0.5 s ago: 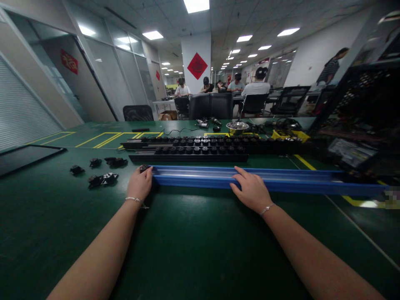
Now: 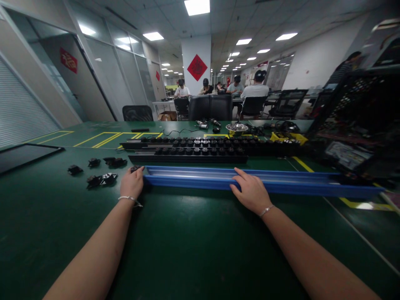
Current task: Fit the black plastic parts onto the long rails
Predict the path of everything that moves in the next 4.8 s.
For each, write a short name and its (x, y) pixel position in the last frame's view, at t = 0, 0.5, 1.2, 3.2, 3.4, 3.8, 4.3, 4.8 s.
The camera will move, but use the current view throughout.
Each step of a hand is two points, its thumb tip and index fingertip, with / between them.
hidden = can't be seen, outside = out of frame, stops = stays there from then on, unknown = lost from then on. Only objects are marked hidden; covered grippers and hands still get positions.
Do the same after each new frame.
small black plastic part: (134, 169) (115, 178) (119, 180) stops
small black plastic part: (337, 178) (337, 178) (337, 178) (312, 176) (313, 176) (293, 177) (288, 176) (282, 176)
left hand: (140, 169)/(143, 168) (125, 176)/(125, 178) (190, 182)/(191, 171) unknown
right hand: (232, 184)/(232, 180) (233, 184)/(232, 180) (280, 167)/(283, 158) (302, 176)/(314, 176) (302, 173)/(309, 173) (309, 176)/(299, 175) (305, 176)/(293, 176) (299, 174)/(289, 177)

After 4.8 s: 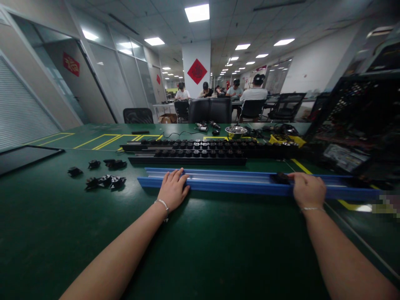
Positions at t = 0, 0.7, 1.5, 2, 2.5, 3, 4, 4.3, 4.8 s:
small black plastic part: (281, 178) (268, 177) (258, 177) (256, 176) (253, 176) (238, 175) (233, 175) (230, 175) (227, 173)
left hand: (188, 186)/(188, 177) (188, 186)/(189, 176) (188, 187)/(188, 177) (190, 187)/(187, 175) (189, 187)/(188, 179) (193, 187)/(192, 180) (218, 193)/(222, 181) stops
right hand: (297, 176)/(288, 179) (280, 176)/(276, 181) (265, 175)/(262, 178) (263, 175)/(262, 180) (261, 175)/(258, 179) (248, 180)/(243, 181) (241, 186)/(236, 180) (238, 188)/(233, 179) (235, 191)/(230, 178)

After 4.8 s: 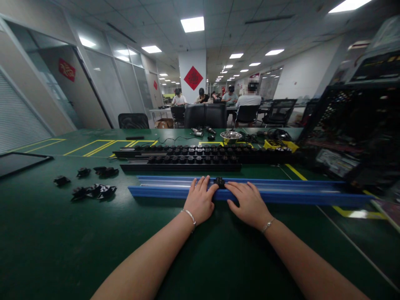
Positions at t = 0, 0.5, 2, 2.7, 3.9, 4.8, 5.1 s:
small black plastic part: (220, 182) (216, 182) (209, 182) (204, 182) (193, 181) (187, 181) (182, 180)
left hand: (210, 202)/(217, 186) (210, 201)/(215, 189) (210, 197)/(216, 184) (205, 200)/(212, 182) (196, 196)/(201, 183) (193, 194)/(194, 182) (189, 192)/(190, 182)
right hand: (230, 200)/(224, 186) (228, 200)/(222, 186) (233, 197)/(229, 186) (233, 198)/(229, 189) (233, 198)/(230, 191) stops

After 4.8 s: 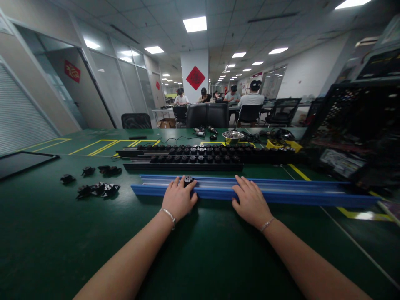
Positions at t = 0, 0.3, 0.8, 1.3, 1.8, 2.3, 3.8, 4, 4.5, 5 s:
small black plastic part: (189, 180) (184, 179) (182, 180) (180, 180) (177, 179) (173, 179) (160, 178) (158, 178) (155, 178) (150, 177)
left hand: (195, 193)/(196, 181) (191, 191)/(192, 181) (189, 193)/(189, 181) (187, 192)/(187, 180) (184, 192)/(184, 180) (180, 189)/(180, 182) (169, 187)/(167, 180) (167, 188)/(165, 180) (163, 188)/(162, 180) (158, 188)/(156, 179)

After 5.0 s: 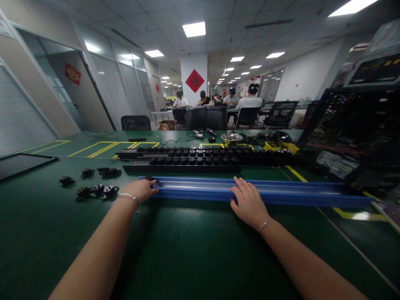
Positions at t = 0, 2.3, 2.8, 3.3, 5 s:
small black plastic part: (149, 179) (128, 180) (128, 180) hidden (115, 189)
left hand: (157, 189)/(155, 181) (134, 190)/(134, 177) (133, 190)/(137, 178) unknown

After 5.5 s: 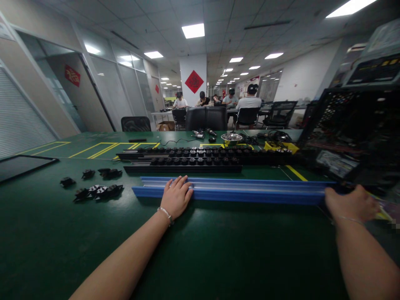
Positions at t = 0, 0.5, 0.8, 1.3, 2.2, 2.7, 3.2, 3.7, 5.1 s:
small black plastic part: (342, 190) (340, 188) (335, 188) (326, 187) (312, 186) (305, 185) (294, 185) (279, 184) (263, 184)
right hand: (331, 186)/(358, 184) (330, 186)/(341, 186) (322, 185)/(333, 187) (314, 183)/(326, 186) (301, 182)/(309, 186) (295, 183)/(303, 188) (285, 184)/(292, 187) (271, 183)/(278, 186) (255, 182)/(263, 188)

